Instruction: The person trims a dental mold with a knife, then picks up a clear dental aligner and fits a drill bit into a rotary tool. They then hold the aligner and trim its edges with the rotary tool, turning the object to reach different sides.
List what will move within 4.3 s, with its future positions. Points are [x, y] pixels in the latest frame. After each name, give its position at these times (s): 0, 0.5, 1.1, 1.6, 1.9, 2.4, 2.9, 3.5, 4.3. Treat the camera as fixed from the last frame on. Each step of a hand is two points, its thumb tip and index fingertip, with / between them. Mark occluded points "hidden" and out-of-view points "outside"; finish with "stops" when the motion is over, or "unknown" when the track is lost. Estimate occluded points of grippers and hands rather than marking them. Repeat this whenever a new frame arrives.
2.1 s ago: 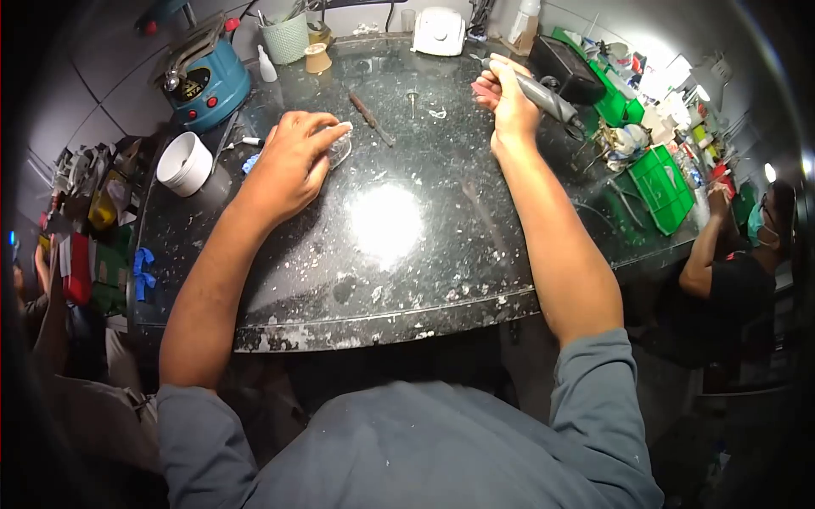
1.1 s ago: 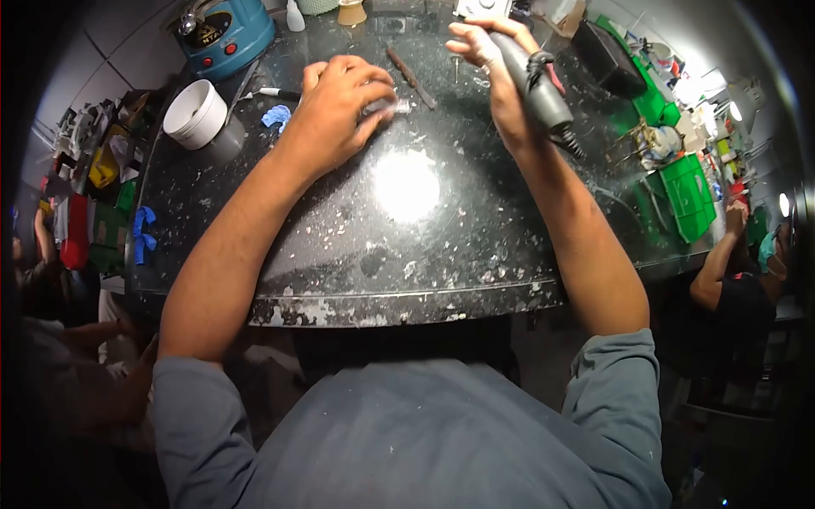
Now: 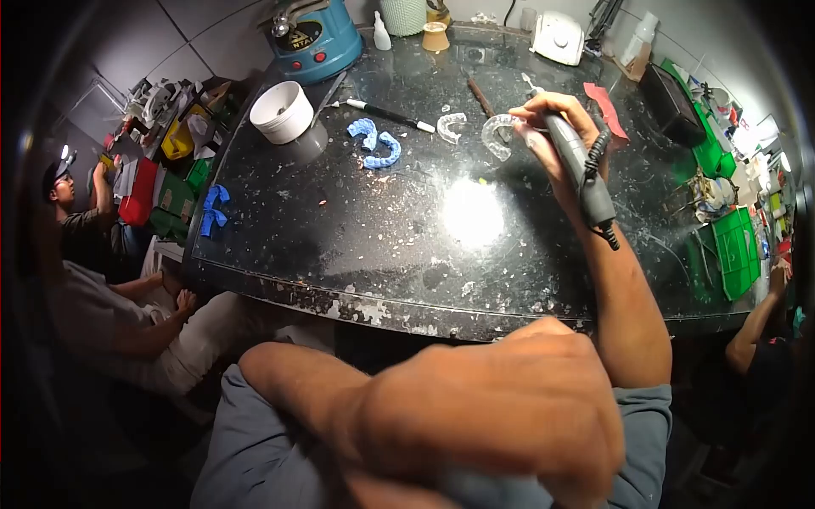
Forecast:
gray rotary tool with coiled cord: [574, 163] [583, 163] [611, 162] [586, 175] [584, 174] [585, 173] [581, 171] [580, 171] [598, 156]
clear dental aligner: [497, 132] [519, 120] [491, 118] [484, 112] [484, 114] [485, 115] stops
left hand: outside [535, 193]/[566, 174] [475, 134]/[478, 114] [467, 133]/[468, 112] [465, 135]/[467, 113] [463, 137]/[467, 116] [462, 134]/[466, 111] [461, 135]/[466, 114] [455, 136]/[464, 115]
right hand: [525, 125]/[530, 104] [529, 122]/[538, 99] [556, 105]/[555, 91] [534, 133]/[541, 109] [535, 133]/[538, 112] [538, 130]/[536, 113] [540, 128]/[532, 116] [542, 122]/[529, 114] [523, 126]/[529, 124]

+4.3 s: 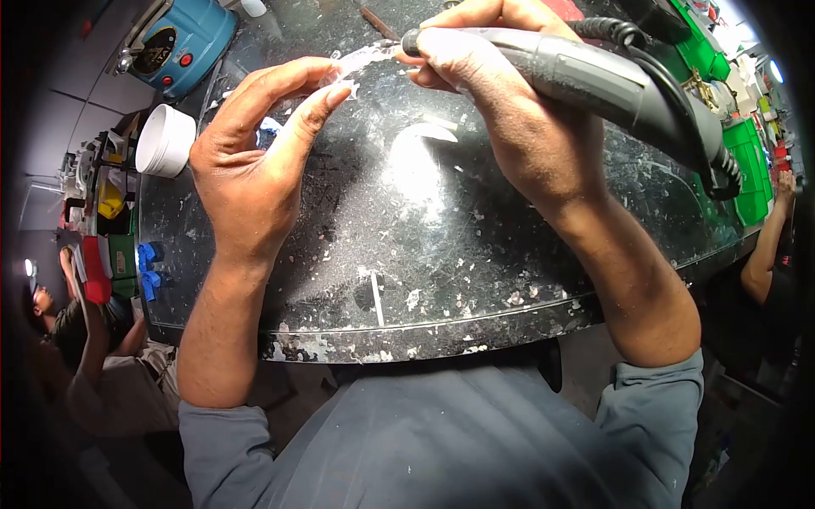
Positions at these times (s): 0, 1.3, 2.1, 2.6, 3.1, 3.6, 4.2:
gray rotary tool with coiled cord: [573, 73] [587, 71] [596, 85] [594, 72] [593, 76] stops
clear dental aligner: [360, 61] [360, 68] [357, 64] [371, 69] [366, 72] [372, 73] [374, 77]
left hand: [325, 100]/[328, 65] [350, 96]/[343, 54] [348, 98]/[336, 77] [360, 106]/[347, 83] [361, 103]/[351, 84] [365, 112]/[350, 93] [369, 114]/[356, 96]
right hand: [414, 49]/[429, 43] [427, 35]/[435, 30] [434, 33]/[445, 42] [433, 41]/[457, 52] [428, 51]/[445, 51] [424, 52]/[445, 55] [425, 53]/[449, 64]

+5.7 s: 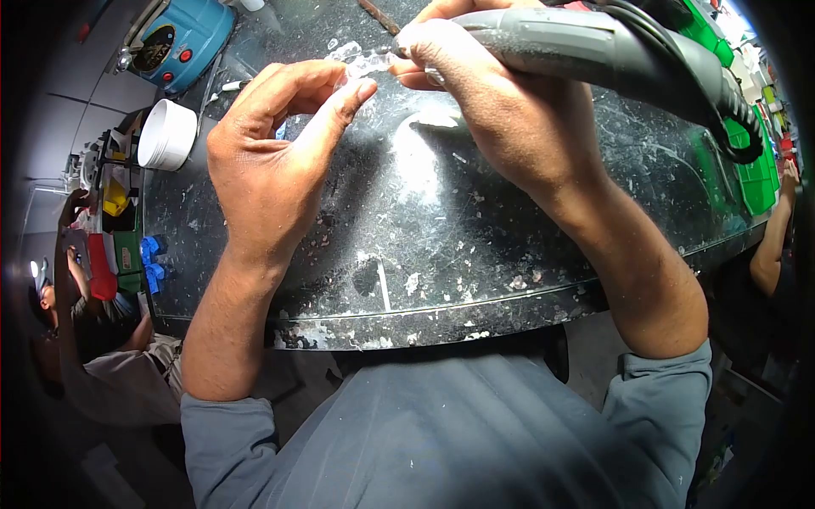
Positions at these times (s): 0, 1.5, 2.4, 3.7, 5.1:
gray rotary tool with coiled cord: [570, 46] [569, 43] [530, 68] [551, 51] [548, 57]
clear dental aligner: [367, 65] [366, 70] [372, 81] [374, 98] [376, 100]
left hand: [356, 96]/[348, 72] [363, 99]/[350, 77] [356, 80]/[362, 65] [339, 89]/[352, 78] [340, 90]/[351, 78]
right hand: [396, 43]/[420, 50] [387, 44]/[417, 52] [393, 48]/[391, 1] [403, 42]/[410, 36] [401, 43]/[404, 32]

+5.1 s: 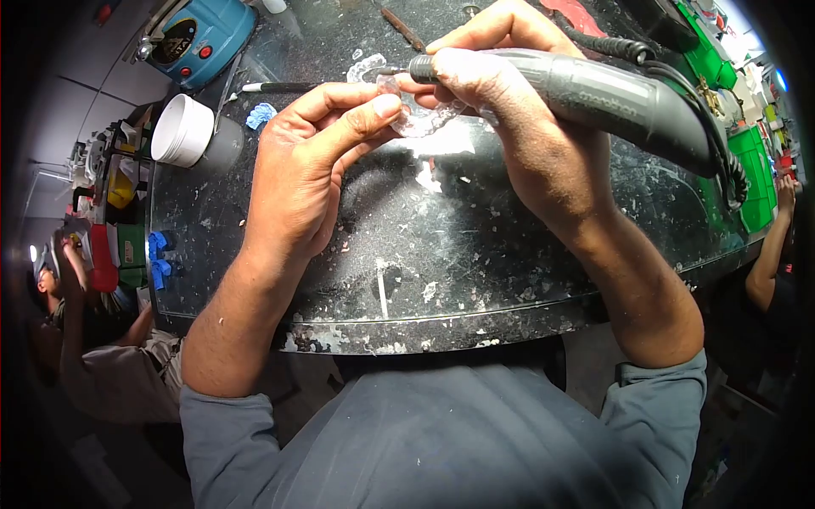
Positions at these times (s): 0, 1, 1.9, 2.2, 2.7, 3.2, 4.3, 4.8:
gray rotary tool with coiled cord: [576, 89] [591, 86] [579, 99] [590, 84] [547, 52] [586, 109] [599, 93] [602, 74]
clear dental aligner: [415, 115] [400, 96] [407, 114] [412, 104] [417, 89] [388, 80] stops
left hand: [380, 102]/[388, 91] [393, 108]/[386, 99] [400, 109]/[394, 104] [399, 103]/[396, 95] [392, 114]/[396, 88] [387, 107]/[370, 100] [386, 100]/[376, 90] [377, 94]/[372, 71]
right hand: [446, 64]/[446, 53] [448, 66]/[447, 48] [439, 65]/[439, 39] [441, 49]/[437, 21] [442, 58]/[423, 39] [447, 68]/[432, 26] [450, 66]/[432, 38] [450, 62]/[431, 39]

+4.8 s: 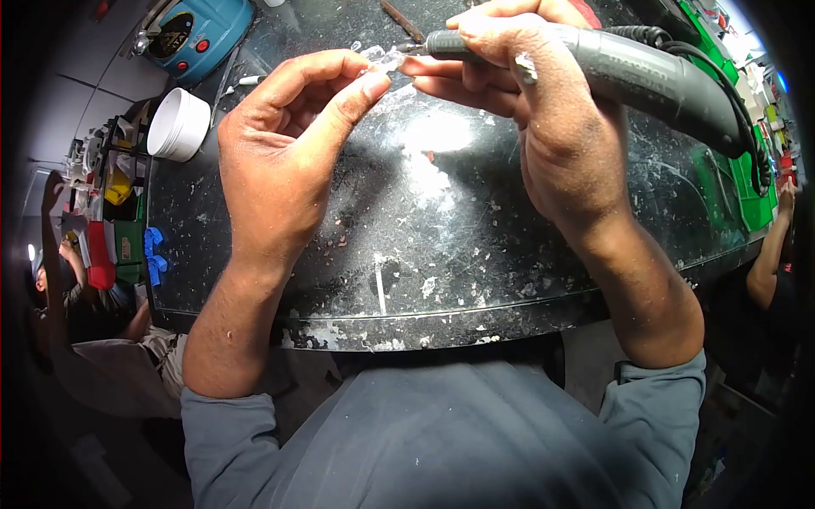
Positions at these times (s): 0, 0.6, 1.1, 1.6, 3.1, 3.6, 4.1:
gray rotary tool with coiled cord: [605, 66] [576, 92] [555, 41] [606, 53] hidden hidden [598, 65]
clear dental aligner: [386, 69] [385, 81] [381, 63] [371, 48] [376, 64] stops
left hand: [372, 86]/[367, 62] [372, 102]/[370, 75] [378, 93]/[375, 70] [347, 91]/[348, 57] [359, 97]/[356, 68] [355, 102]/[360, 67] [360, 94]/[358, 64]
right hand: [447, 52]/[428, 29] [441, 58]/[420, 37] [448, 14]/outside [474, 6]/outside unknown

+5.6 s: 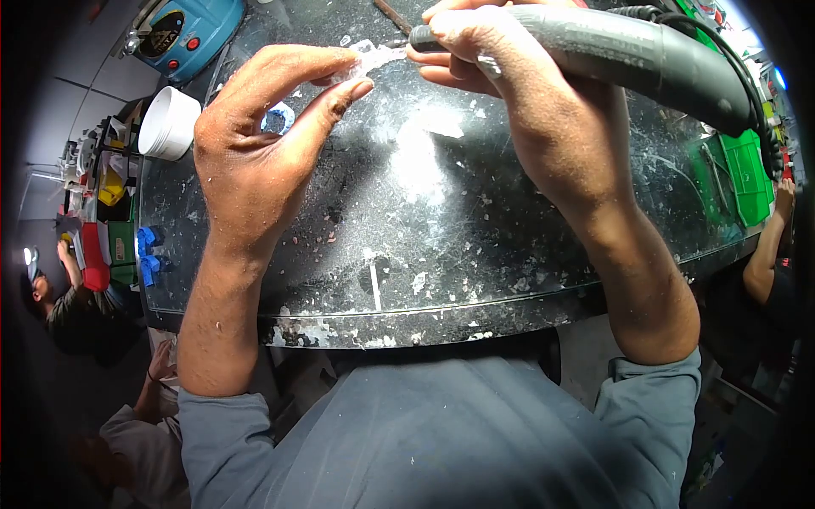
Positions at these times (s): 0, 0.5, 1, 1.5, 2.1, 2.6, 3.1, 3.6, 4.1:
gray rotary tool with coiled cord: [593, 47] [598, 40] [553, 32] hidden hidden hidden hidden hidden hidden
clear dental aligner: [372, 61] [375, 54] [384, 48] [359, 40] [362, 41] [362, 44] [363, 48] stops
left hand: [351, 90]/[355, 58] [354, 85]/[354, 54] [352, 90]/[348, 51] [335, 73]/[329, 39] [336, 76]/[332, 42] [333, 74]/[332, 37] [334, 75]/[334, 40] [337, 75]/[341, 41] [341, 79]/[346, 43]
right hand: [433, 34]/[438, 32] [425, 13]/outside [466, 17]/outside unknown

